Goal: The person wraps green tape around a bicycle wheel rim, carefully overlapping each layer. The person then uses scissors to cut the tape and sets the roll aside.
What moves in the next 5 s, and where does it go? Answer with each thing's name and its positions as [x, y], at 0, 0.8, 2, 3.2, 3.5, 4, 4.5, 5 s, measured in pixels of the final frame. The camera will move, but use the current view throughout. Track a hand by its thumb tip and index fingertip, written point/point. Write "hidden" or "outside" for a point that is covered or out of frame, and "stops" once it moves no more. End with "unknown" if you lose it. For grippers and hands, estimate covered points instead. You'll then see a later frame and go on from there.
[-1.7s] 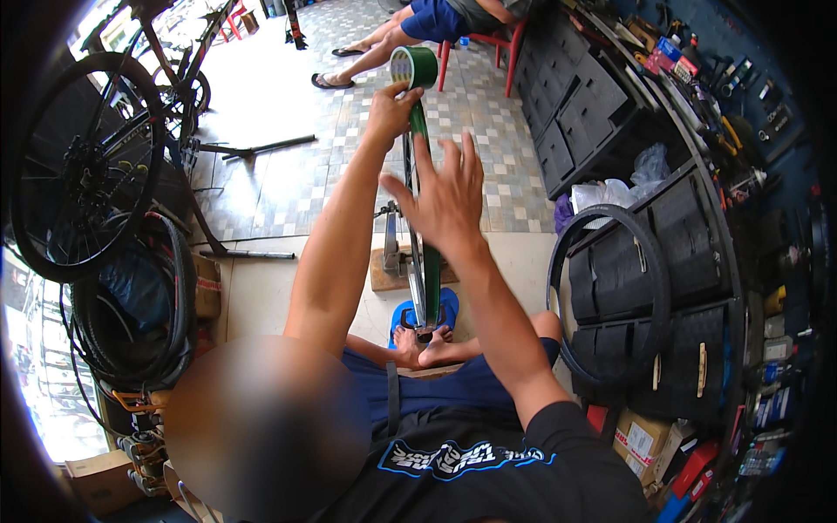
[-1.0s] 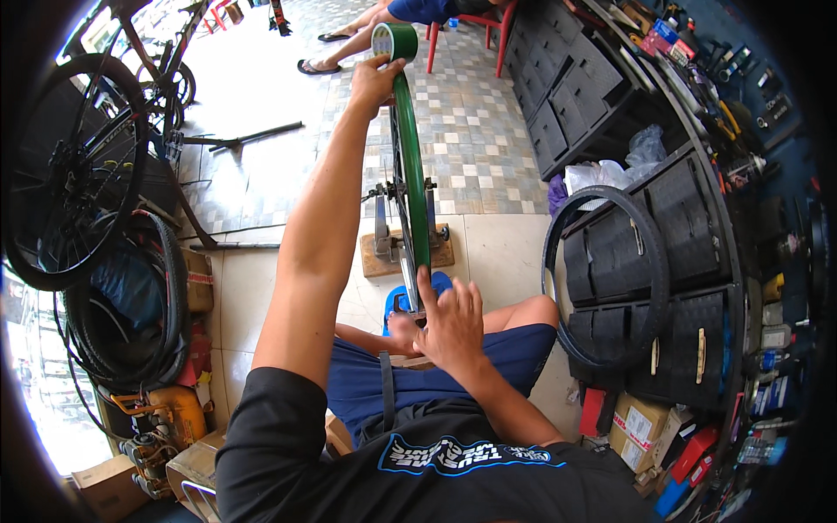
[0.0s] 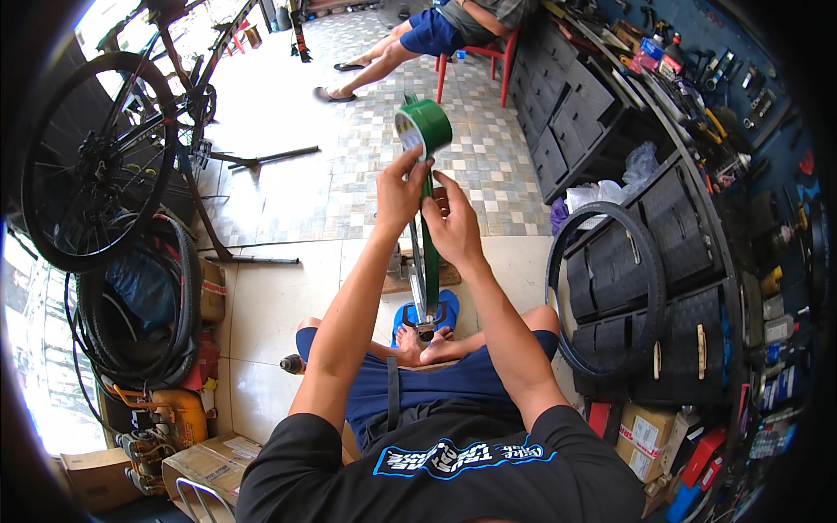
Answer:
green tape roll: [424, 128] [435, 156] [417, 53] [408, 72] stops
bicycle wheel with green-taped rim: [424, 216] [421, 208] [419, 200] stops
left hand: [424, 164]/[422, 149] [443, 162]/[444, 149] [425, 70]/[420, 64] [415, 93]/[411, 82] [415, 96]/[409, 85] [419, 96]/[414, 98] [419, 101]/[417, 105] [415, 95]/[412, 100]
right hand: [427, 202]/[434, 179] [425, 232]/[422, 214] [423, 242]/[420, 224] [423, 244]/[423, 225] [423, 243]/[422, 224] [427, 251]/[430, 225] [394, 200]/[422, 162] [395, 260]/[426, 208]

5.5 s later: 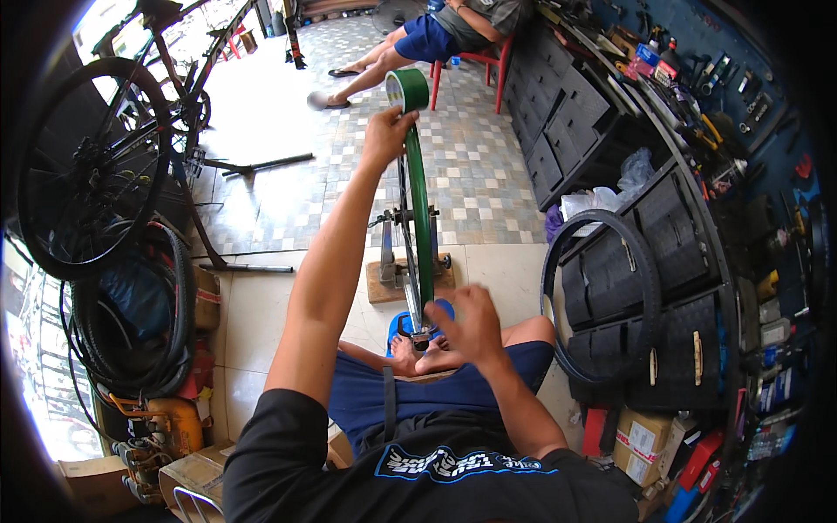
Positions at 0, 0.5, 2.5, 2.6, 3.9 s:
green tape roll: [407, 90] [418, 147] [412, 69] [412, 70] [403, 89]
left hand: [416, 116]/[412, 120] [423, 185]/[422, 175] [419, 72]/[419, 70] [417, 73]/[417, 71] [412, 100]/[403, 95]
right hand: [428, 312]/[442, 295] [420, 214]/[421, 192] [418, 258]/[416, 235] stops

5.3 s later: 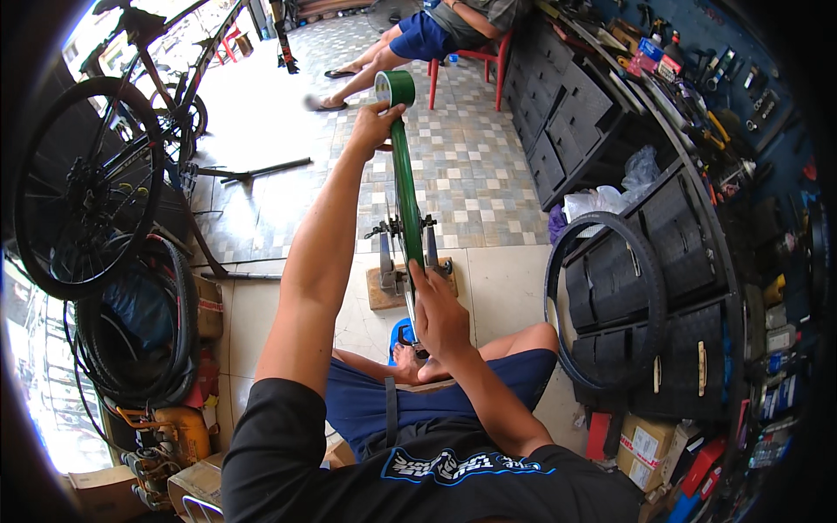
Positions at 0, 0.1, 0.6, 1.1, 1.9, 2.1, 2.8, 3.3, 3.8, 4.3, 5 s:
green tape roll: [395, 89] [393, 89] [401, 93] [391, 90] [409, 148] [410, 173] [424, 179] [428, 62] [402, 73] [398, 67] [395, 83]
bicycle wheel with green-taped rim: [409, 226] [407, 227] [413, 232] [405, 231] [413, 245] [410, 245] [410, 236] [409, 230] stops
left hand: [405, 107]/[403, 111] [402, 107]/[400, 111] [412, 115]/[402, 112] [404, 109]/[400, 114] [417, 187]/[412, 174] [416, 212]/[417, 200] [433, 185]/[437, 169] [424, 50]/[428, 49] [402, 66]/[402, 65] [399, 79]/[387, 73] [398, 96]/[389, 89]
right hand: [418, 293]/[419, 262] [413, 314]/[416, 281] [377, 164]/[404, 140] [394, 335]/[416, 282] [413, 229]/[421, 205] [410, 230]/[407, 221] [413, 245]/[403, 252] [414, 267]/[403, 272] [413, 271]/[402, 274] stops

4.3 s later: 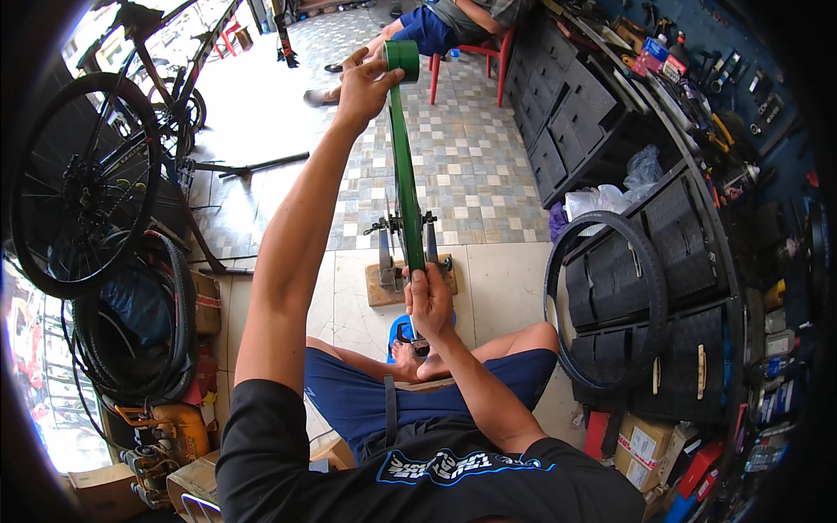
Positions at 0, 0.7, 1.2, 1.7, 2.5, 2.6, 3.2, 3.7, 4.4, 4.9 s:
green tape roll: [402, 61] [397, 78] [397, 83] [398, 84] [395, 81] [397, 83] [399, 85] [398, 85] [415, 143] [411, 211]
bicycle wheel with green-taped rim: [408, 224] [408, 223] [409, 223] [410, 223] [408, 225] [409, 226] [414, 228] [410, 227] [414, 241] [411, 236]
left hand: [402, 73]/[390, 67] [401, 91]/[392, 84] [401, 99]/[390, 92] [402, 102]/[391, 95] [397, 101]/[390, 99] [398, 102]/[392, 99] [402, 110]/[391, 106] [403, 106]/[396, 102] [410, 182]/[406, 167] [417, 250]/[417, 231]
right hand: [415, 272]/[404, 274] [416, 275]/[405, 277] [416, 275]/[405, 277] [416, 274]/[405, 275] [408, 321]/[421, 284] [403, 332]/[418, 289] [371, 146]/[399, 126] [404, 360]/[421, 316] [415, 224]/[426, 197] [410, 243]/[407, 233]

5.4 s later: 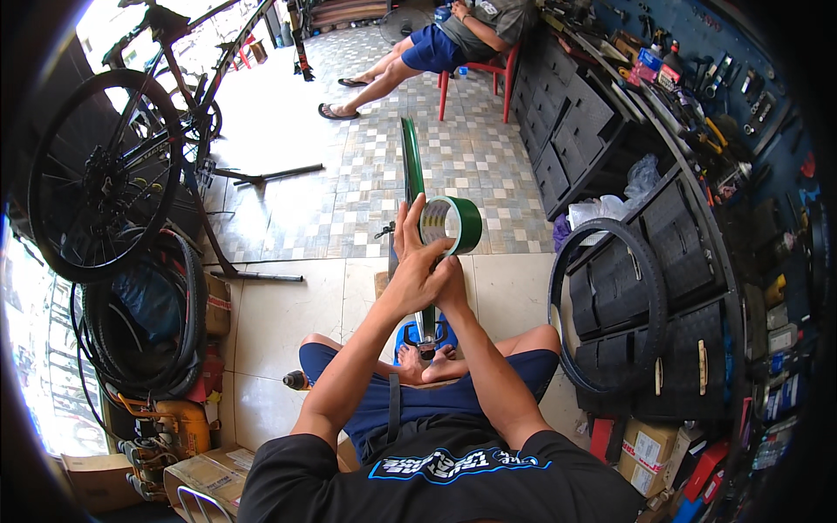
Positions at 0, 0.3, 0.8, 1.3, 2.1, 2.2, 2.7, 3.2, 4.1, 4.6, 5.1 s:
green tape roll: [450, 226] [448, 227] [423, 159] [430, 86] [413, 61] [412, 61] [408, 77] [405, 85] [404, 98] stops
left hand: [448, 264]/[450, 247] [452, 255]/[449, 239] [419, 148]/[431, 153] [420, 64]/[430, 68] [417, 78]/[414, 70] [415, 80]/[412, 72] [414, 93]/[408, 87] [410, 101]/[404, 95] [408, 116]/[400, 108] [408, 117]/[399, 108] [404, 116]/[397, 115]
right hand: [412, 255]/[413, 238] [414, 252]/[414, 242] [420, 244]/[410, 241] [420, 265]/[412, 262] [420, 272]/[412, 270] [421, 272]/[412, 270] [421, 274]/[413, 272] stops

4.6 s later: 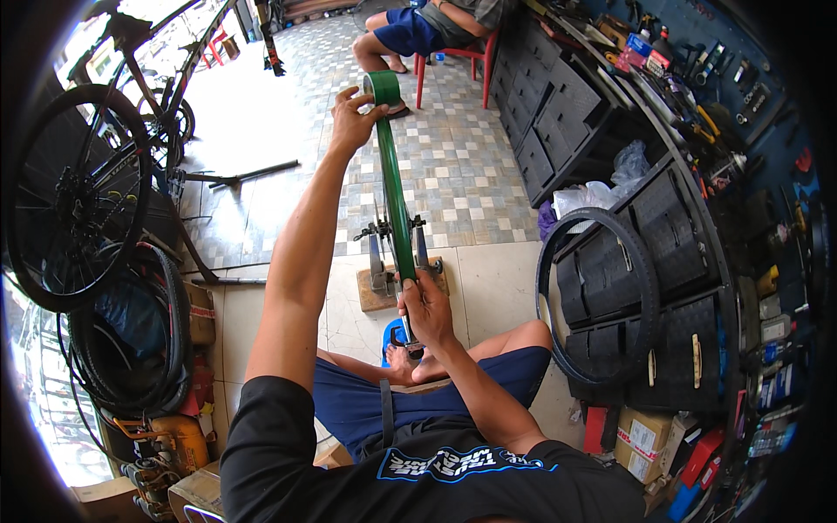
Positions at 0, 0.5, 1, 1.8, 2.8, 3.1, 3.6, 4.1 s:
green tape roll: [382, 89] [375, 89] [376, 91] [379, 91] [395, 139] [399, 149] [397, 137] [399, 142]
bicycle wheel with green-taped rim: [398, 228] [393, 228] [393, 228] [397, 235] [401, 244] stops
left hand: [386, 109]/[375, 100] [382, 109]/[374, 106] [383, 111]/[378, 112] [388, 112]/[382, 112] [400, 176]/[393, 163] [401, 186]/[395, 171] [399, 172]/[394, 158] [399, 179]/[394, 163]
right hand: [405, 283]/[398, 276] [402, 287]/[397, 275] [381, 308]/[399, 262] [365, 257]/[397, 199] [407, 242]/[412, 230] [409, 237]/[420, 249] [434, 256]/[431, 252] [409, 237]/[417, 234]

